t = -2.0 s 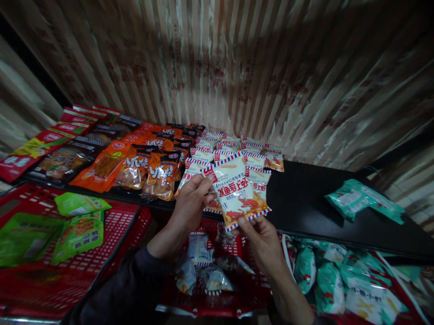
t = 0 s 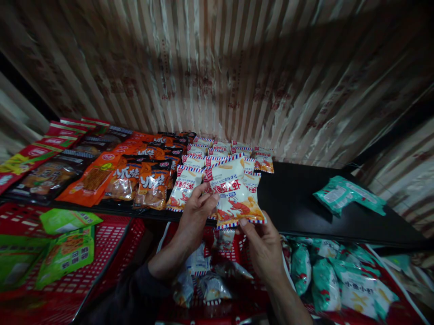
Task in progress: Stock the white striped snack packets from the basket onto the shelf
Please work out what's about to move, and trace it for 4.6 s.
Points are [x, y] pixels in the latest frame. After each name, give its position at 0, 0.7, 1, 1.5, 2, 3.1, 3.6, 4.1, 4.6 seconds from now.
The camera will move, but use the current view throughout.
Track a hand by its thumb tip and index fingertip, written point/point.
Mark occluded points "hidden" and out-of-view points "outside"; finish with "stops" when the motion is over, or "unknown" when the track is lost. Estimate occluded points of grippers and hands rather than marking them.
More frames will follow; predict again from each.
white striped snack packet: [233, 190] [234, 193] [235, 194] [232, 198] [222, 198] [224, 199] [218, 210] [220, 212] [225, 213]
left hand: [221, 193]/[213, 184] [220, 197]/[213, 180] [220, 199]/[215, 180] [217, 194]/[222, 185] [198, 177]/[202, 185] [199, 179]/[201, 183] [202, 184]/[201, 185] [202, 186]/[202, 189] [205, 186]/[206, 189]
right hand: [241, 219]/[243, 210] [243, 225]/[245, 222] [243, 227]/[244, 224] [241, 231]/[229, 228] [235, 231]/[221, 228] [236, 223]/[235, 217] [238, 228]/[232, 223] [246, 220]/[245, 228] [254, 218]/[250, 220]

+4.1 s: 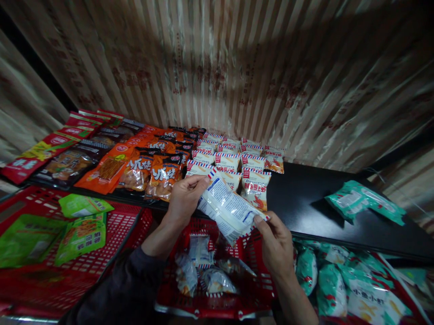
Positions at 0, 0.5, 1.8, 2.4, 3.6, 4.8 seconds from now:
white striped snack packet: [229, 208] [234, 209] [240, 198] [265, 194] [259, 204] [287, 165]
left hand: [213, 181]/[212, 184] [216, 181]/[216, 184] [223, 184]/[221, 186] [237, 202]/[237, 185] [253, 218]/[252, 205] [295, 191]/[284, 173]
right hand: [256, 217]/[253, 225] [263, 217]/[259, 219] [242, 224]/[252, 207] [271, 220]/[281, 200] [267, 209]/[263, 199] [292, 162]/[285, 167]

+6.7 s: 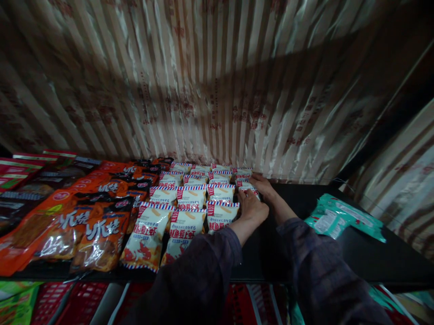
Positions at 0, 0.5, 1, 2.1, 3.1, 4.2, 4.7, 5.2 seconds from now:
white striped snack packet: [247, 189] [245, 188] [244, 189] [243, 187] [250, 201] stops
right hand: [247, 178]/[247, 177] [248, 176]/[248, 175] [250, 180]/[253, 174] [253, 181]/[259, 177] [237, 233]/[241, 214] [161, 202]/[170, 196] [167, 188]/[172, 189] [163, 187]/[170, 187]

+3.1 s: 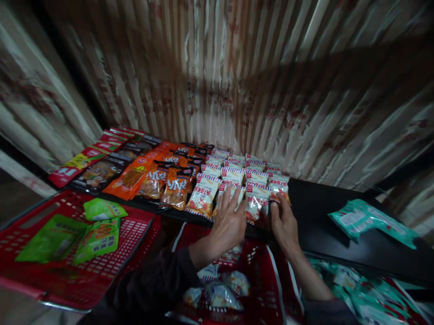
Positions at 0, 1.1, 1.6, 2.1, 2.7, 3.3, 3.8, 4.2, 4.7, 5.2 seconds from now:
left hand: [240, 216]/[247, 202] [207, 200]/[206, 183] [210, 197]/[208, 179] [210, 194]/[209, 180] [211, 192]/[213, 181] [214, 192]/[217, 183] [232, 212]/[234, 195] [231, 216]/[234, 198] [228, 212]/[231, 196] [225, 213]/[230, 197]
right hand: [271, 202]/[273, 193] [216, 172]/[217, 170] [216, 164]/[216, 166] [214, 163]/[215, 164] [215, 150]/[219, 152] [234, 148]/[234, 150] unknown

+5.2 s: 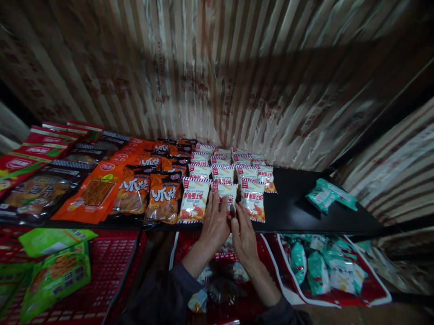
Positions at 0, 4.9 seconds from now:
left hand: [224, 215]/[226, 197] [257, 235]/[256, 215]
right hand: [235, 219]/[235, 203] [269, 197]/[258, 190]

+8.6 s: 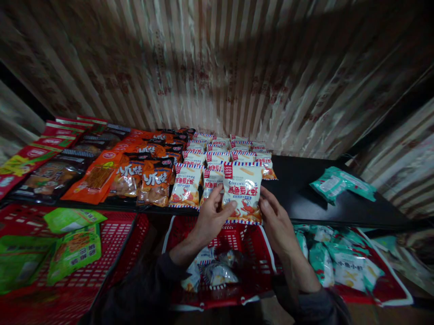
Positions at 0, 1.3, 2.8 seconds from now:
white striped snack packet: [241, 191] [243, 203] [237, 187]
left hand: [239, 202]/[233, 184] [239, 198]/[237, 198] [217, 184]/[207, 169]
right hand: [260, 200]/[256, 187] [255, 199]/[253, 191] [239, 214]/[241, 208]

